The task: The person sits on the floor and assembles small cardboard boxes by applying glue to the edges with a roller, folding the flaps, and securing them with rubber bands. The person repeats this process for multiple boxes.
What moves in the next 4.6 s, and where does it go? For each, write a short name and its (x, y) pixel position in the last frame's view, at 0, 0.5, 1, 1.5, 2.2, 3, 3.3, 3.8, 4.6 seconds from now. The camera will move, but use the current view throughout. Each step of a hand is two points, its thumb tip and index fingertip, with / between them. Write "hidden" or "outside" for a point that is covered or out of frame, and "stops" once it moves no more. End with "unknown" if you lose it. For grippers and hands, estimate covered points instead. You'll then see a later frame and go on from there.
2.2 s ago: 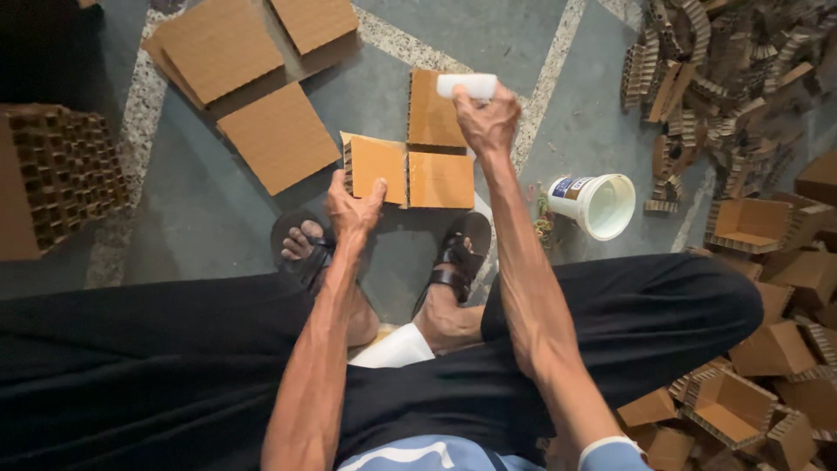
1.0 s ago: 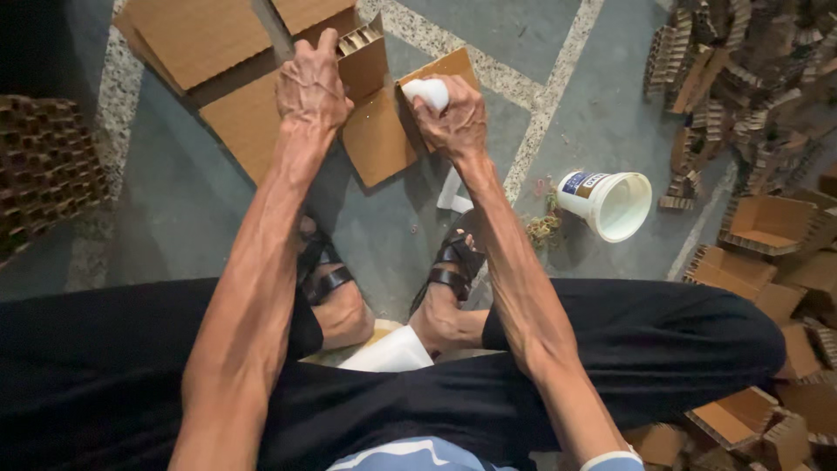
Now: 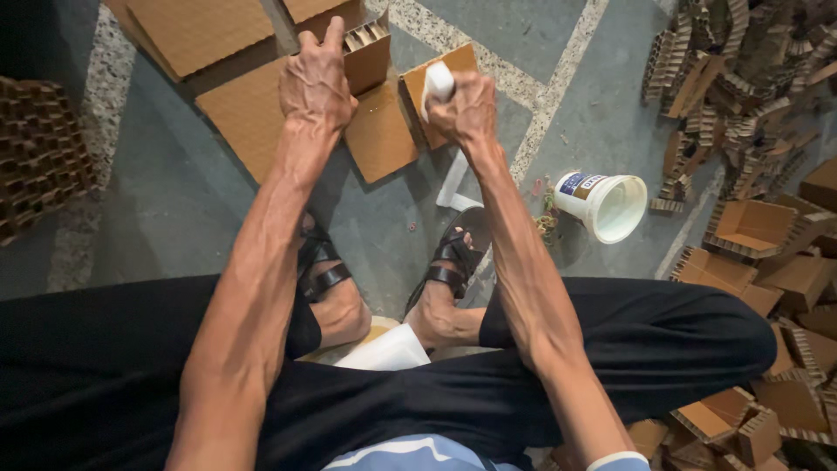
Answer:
white foam glue roller: (437, 85) (445, 135) (428, 81) (462, 89) (551, 132) (474, 148) (462, 170) (455, 167) (485, 130)
three-panel honeycomb cardboard blank: (390, 102) (393, 102) (402, 100) (419, 101) (493, 115) (700, 33) stops
left hand: (342, 92)/(332, 19) (341, 93)/(330, 16) (342, 91)/(333, 14) (339, 90)/(332, 9) (356, 44)/outside (394, 175)/(393, 162) (391, 178)/(392, 167) (403, 195)/(419, 169) (445, 127)/(468, 146)
right hand: (436, 94)/(437, 92) (442, 139)/(446, 136) (420, 87)/(434, 83) (451, 104)/(457, 92) (542, 128)/(543, 126) (463, 159)/(472, 127) (460, 160)/(465, 150) (453, 159)/(463, 166) (476, 135)/(532, 88)

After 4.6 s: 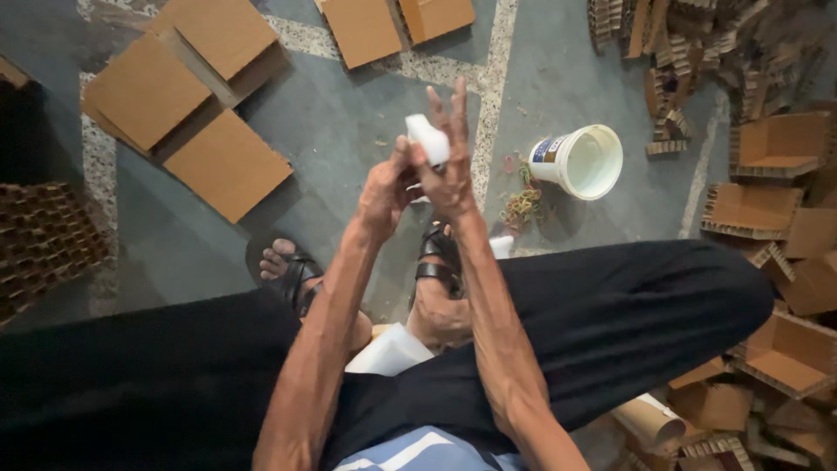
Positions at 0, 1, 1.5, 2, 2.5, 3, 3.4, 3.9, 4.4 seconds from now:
white foam glue roller: (428, 140) (373, 130) (375, 134) (397, 134) (389, 135) (362, 142) (351, 140) (322, 117) (319, 98)
L-shaped white foam strip: hidden (428, 171) (436, 115) (429, 117) (460, 118) (463, 128) stops
left hand: (394, 147)/(426, 159) (359, 144)/(391, 133) (357, 139)/(384, 146) (398, 146)/(403, 142) (386, 143)/(398, 151) (360, 144)/(377, 150) (356, 145)/(364, 147) (334, 120)/(333, 115) (334, 108)/(327, 95)
right hand: (415, 146)/(451, 93) (429, 202)/(440, 190) (427, 139)/(427, 132) (410, 132)/(410, 130) (446, 126)/(441, 132) (425, 171)/(441, 160) (416, 173)/(428, 152) (394, 175)/(397, 142) (366, 165)/(347, 151)

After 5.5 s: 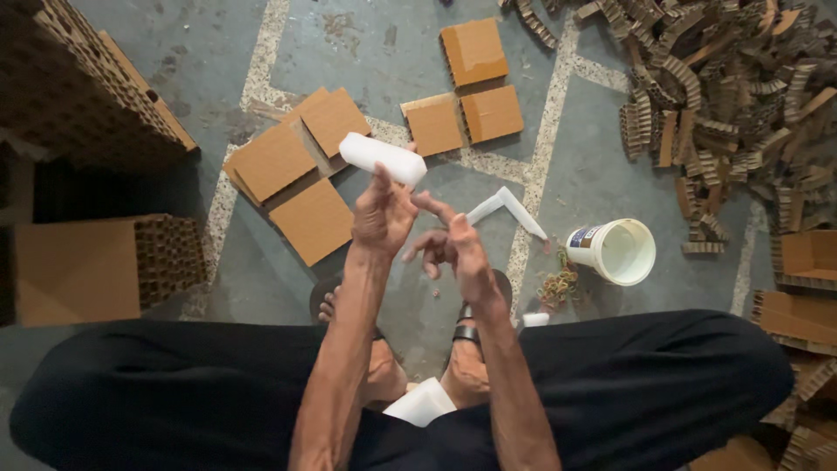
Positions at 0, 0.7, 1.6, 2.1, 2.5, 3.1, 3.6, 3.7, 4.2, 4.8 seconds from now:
white foam glue roller: (383, 158) (391, 167) (561, 216) (643, 260) (637, 256) (637, 231) (477, 193) (475, 218) (472, 149) (488, 139)
three-panel honeycomb cardboard blank: (306, 170) (306, 170) (306, 170) (337, 162) (370, 153) (465, 128) (445, 154) (434, 151) (432, 159) (445, 150)
left hand: (375, 166)/(398, 144) (389, 176)/(405, 162) (272, 179)/(228, 142) unknown
right hand: (458, 217)/(416, 213) (455, 218)/(450, 194) (563, 219)/(567, 218) (651, 257)/(652, 263) (642, 254)/(651, 261) (657, 228)/(638, 227) (474, 200)/(484, 192) (473, 218)/(481, 213) (471, 166)/(477, 160) (486, 149)/(484, 144)

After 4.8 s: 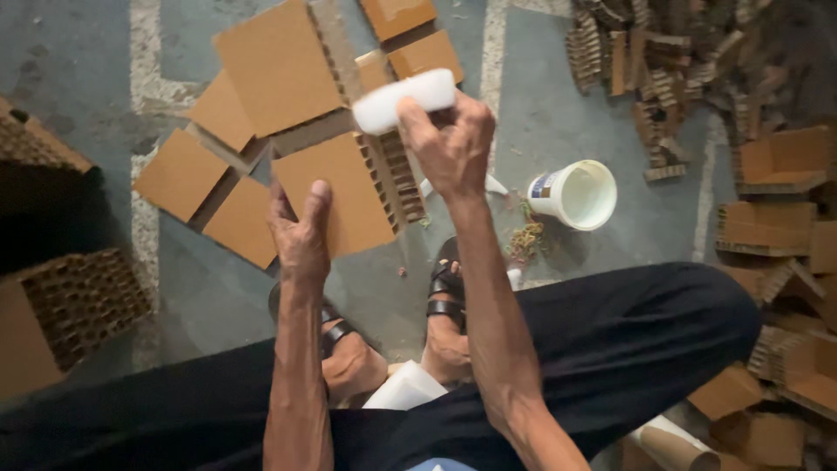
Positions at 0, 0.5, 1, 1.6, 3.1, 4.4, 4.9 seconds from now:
white foam glue roller: (404, 101) (430, 123) (460, 192) (634, 163) (431, 161) (437, 141) (446, 118)
three-panel honeycomb cardboard blank: (327, 131) (337, 126) (302, 116) (321, 142) (357, 174) (365, 187) (378, 188)
left hand: (314, 185)/(297, 155) (325, 177)/(293, 140) (305, 174)/(275, 138) (297, 181)/(276, 153) (314, 175)/(321, 158) (324, 180)/(337, 167) (334, 180)/(344, 163)
right hand: (404, 113)/(402, 107) (431, 129)/(430, 136) (475, 190)/(476, 195) (625, 166)/(633, 172) (429, 172)/(437, 151) (441, 144)/(446, 134) (444, 126)/(449, 108)

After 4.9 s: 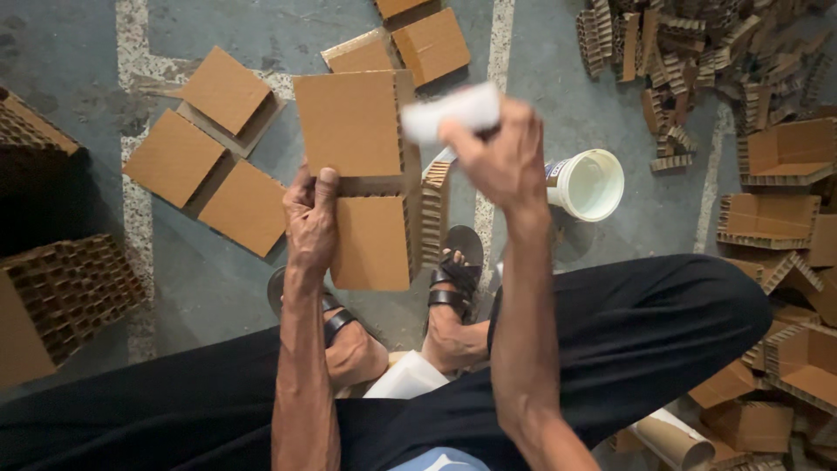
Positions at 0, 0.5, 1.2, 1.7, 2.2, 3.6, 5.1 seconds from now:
white foam glue roller: (450, 114) (457, 116) (479, 217) (599, 180) (604, 182) (413, 153) (529, 146)
three-panel honeycomb cardboard blank: (373, 182) (378, 186) (310, 158) (297, 165) (296, 166) (339, 147) (361, 147)
left hand: (330, 172)/(340, 155) (334, 176)/(343, 154) (260, 173)/(280, 153) (235, 177)/(268, 146) (235, 188)/(264, 160) (346, 192)/(338, 170) (336, 193)/(337, 175)
right hand: (448, 123)/(452, 105) (452, 129)/(457, 111) (484, 223)/(484, 212) (596, 180)/(605, 180) (610, 178)/(608, 190) (409, 159)/(418, 151) (527, 155)/(534, 149)

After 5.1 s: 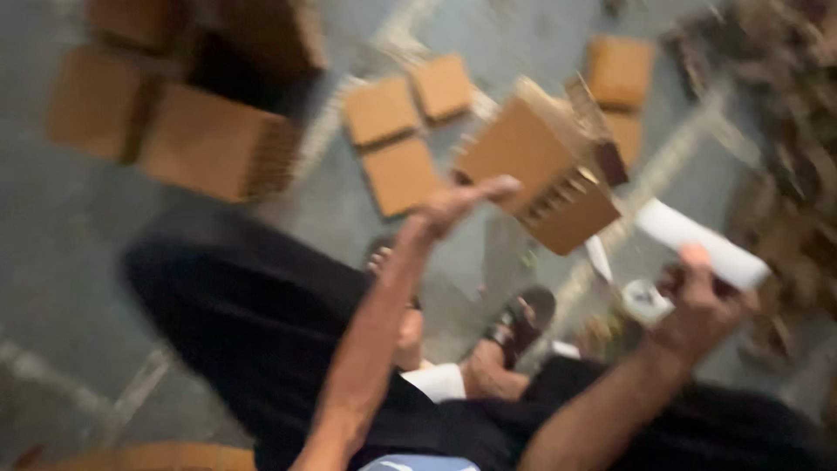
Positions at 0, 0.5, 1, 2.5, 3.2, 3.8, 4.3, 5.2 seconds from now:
white foam glue roller: (701, 245) (700, 239) (763, 320) (517, 226) (514, 249) (519, 209) (533, 153) (519, 229)
three-panel honeycomb cardboard blank: (547, 164) (501, 193) (500, 196) (508, 205) (505, 213) (501, 213) (506, 224) (494, 203)
left hand: (504, 187)/(507, 174) (465, 189)/(427, 165) (449, 175)/(429, 162) (470, 236)/(449, 236) (469, 240)/(447, 239) (470, 249)/(449, 245) (476, 253)/(459, 253) (462, 229)/(444, 221)
right hand: (695, 251)/(703, 249) (698, 240)/(706, 242) (758, 316)/(773, 328) (511, 224)/(524, 217) (509, 246)/(514, 244) (514, 207)/(524, 203) (531, 154)/(538, 153) (515, 228)/(524, 223)

